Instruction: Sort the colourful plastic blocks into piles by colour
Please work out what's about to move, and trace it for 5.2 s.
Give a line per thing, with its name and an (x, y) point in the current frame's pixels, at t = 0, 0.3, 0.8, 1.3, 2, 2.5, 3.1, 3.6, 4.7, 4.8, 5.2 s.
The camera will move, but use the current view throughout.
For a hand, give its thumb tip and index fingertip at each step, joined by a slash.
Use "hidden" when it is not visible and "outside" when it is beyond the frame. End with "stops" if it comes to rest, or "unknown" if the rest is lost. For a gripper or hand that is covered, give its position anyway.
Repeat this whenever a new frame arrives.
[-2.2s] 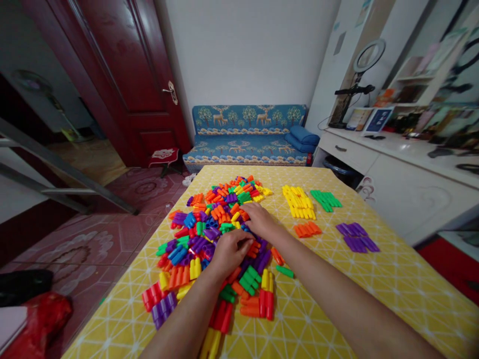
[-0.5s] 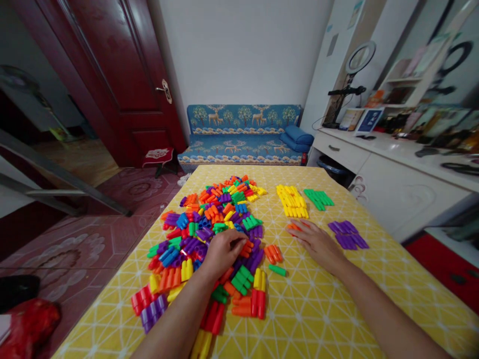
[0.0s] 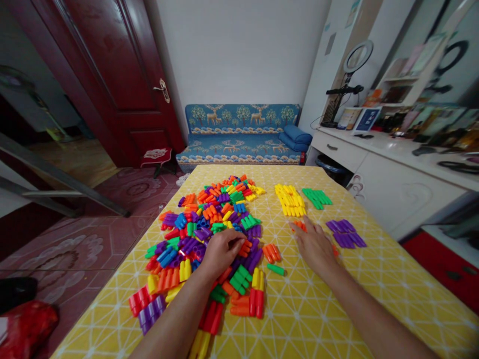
orange plastic block: (335, 252) (335, 252) (335, 252) (335, 252) (335, 252) (335, 252) (328, 251) (323, 229) stops
orange plastic block: (245, 247) (245, 247) (245, 247) (245, 247) (245, 247) (245, 247) (245, 247) (245, 247) (241, 246) (248, 242) (308, 249)
right hand: (299, 235)/(291, 224) (309, 236)/(305, 214) (321, 232)/(308, 225) (316, 232)/(298, 222) (303, 231)/(292, 222) (315, 232)/(306, 222) (330, 257)/(323, 244) (335, 230)/(318, 225) (242, 254)/(237, 241) (250, 247)/(244, 233) (316, 247)/(321, 256)

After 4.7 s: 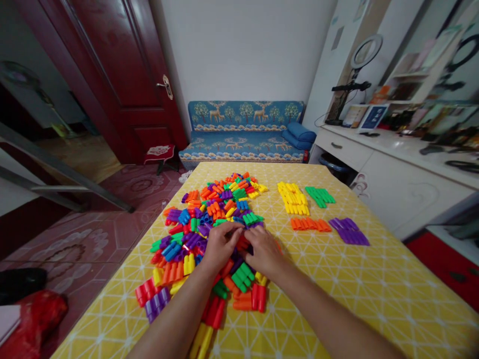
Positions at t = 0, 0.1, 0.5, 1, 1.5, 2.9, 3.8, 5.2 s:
orange plastic block: (244, 242) (251, 238) (311, 246) (304, 239) (301, 235) stops
orange plastic block: (274, 250) (274, 250) (274, 250) (274, 250) (274, 250) (315, 236) stops
left hand: (241, 231)/(246, 229) (241, 231)/(246, 229) (244, 234)/(248, 233) (244, 234)/(249, 234) (244, 235)/(250, 235) (244, 236)/(249, 235) (240, 230)/(245, 229) (238, 205)/(242, 195)
right hand: (245, 250)/(240, 238) (253, 243)/(247, 230) (318, 245)/(323, 253) (304, 245)/(307, 239) (285, 252)/(283, 244) (322, 242)/(323, 241) (253, 228)/(247, 209) (252, 224)/(250, 218)

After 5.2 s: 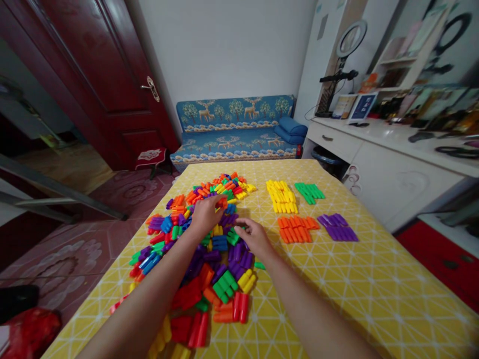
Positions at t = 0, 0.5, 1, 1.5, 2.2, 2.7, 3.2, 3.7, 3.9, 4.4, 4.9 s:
single green plastic peg block: (260, 265) (260, 265) (260, 265) (260, 265) (260, 265) (256, 243) (244, 225) (243, 222) (243, 222) (241, 216) (240, 215)
orange plastic block: (222, 203) (243, 222) (273, 212) (327, 241) (316, 233) stops
heap of mixed colourful blocks: (196, 239) (196, 239) (196, 239) (196, 239) (196, 239) (196, 239) (196, 239) (196, 239) (196, 239) (214, 245) (210, 245)
left hand: (222, 208)/(227, 197) (239, 241)/(241, 209) (237, 238)/(237, 214) (237, 237)/(240, 220) (238, 237)/(241, 223) (238, 237)/(240, 224) (222, 219)/(227, 212) (237, 212)/(241, 209) (236, 199)/(241, 193) (236, 180)/(235, 176) (233, 192)/(238, 190)
right hand: (235, 227)/(234, 221) (237, 228)/(240, 213) (268, 215)/(271, 205) (321, 241)/(328, 234) (311, 237)/(316, 232) (260, 246)/(254, 240) (246, 227)/(245, 220) stops

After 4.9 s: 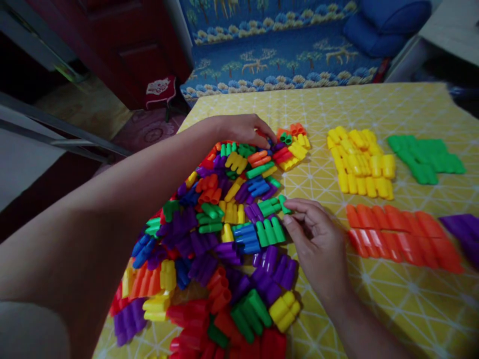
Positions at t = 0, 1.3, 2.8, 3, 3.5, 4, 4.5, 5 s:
red plastic block: hidden hidden hidden hidden (216, 208) (216, 208) (241, 212) (243, 212)
heap of mixed colourful blocks: (228, 219) (217, 240) (213, 240) (203, 258) (223, 228) (231, 236) (218, 251) (218, 251)
left hand: (267, 148)/(276, 145) (287, 202)/(305, 199) (240, 197)/(240, 175) (275, 233)/(285, 196) (162, 219)/(159, 197) (223, 182)/(220, 169) (246, 235)/(250, 206) (241, 224)/(246, 217)
right hand: (289, 215)/(287, 206) (312, 207)/(311, 198) (304, 206)/(299, 199) (304, 206)/(299, 199) (305, 206)/(299, 200) (300, 208)/(295, 202) (291, 215)/(288, 204) (273, 229)/(272, 215)

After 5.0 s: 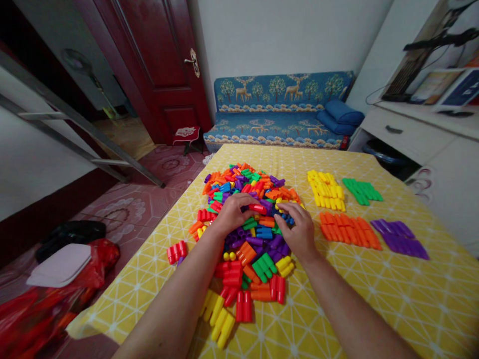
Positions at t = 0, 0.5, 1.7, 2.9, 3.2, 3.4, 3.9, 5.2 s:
purple plastic block: (267, 206) hidden (266, 211) (409, 226) stops
red plastic block: (257, 209) (265, 215) (271, 226) stops
right hand: (277, 215)/(276, 206) (274, 220)/(266, 212) (271, 218)/(266, 206) (417, 232)/(423, 227) unknown

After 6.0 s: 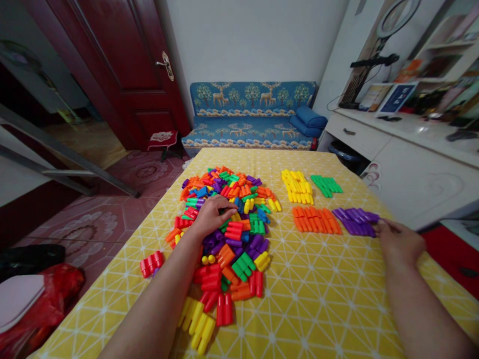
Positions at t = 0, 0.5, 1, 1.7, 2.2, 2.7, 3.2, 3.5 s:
left hand: (237, 211)/(238, 210) (234, 207)/(237, 207) (207, 198)/(199, 189) (238, 203)/(243, 189) (241, 205)/(244, 187) (198, 172)/(190, 169) (213, 169)/(215, 170) (235, 176)/(235, 169)
right hand: (376, 224)/(379, 223) (330, 210)/(325, 208) (267, 210)/(267, 204) (255, 221)/(253, 205) (259, 214)/(259, 202) (267, 210)/(268, 197) (270, 207)/(272, 194) (270, 207)/(271, 195)

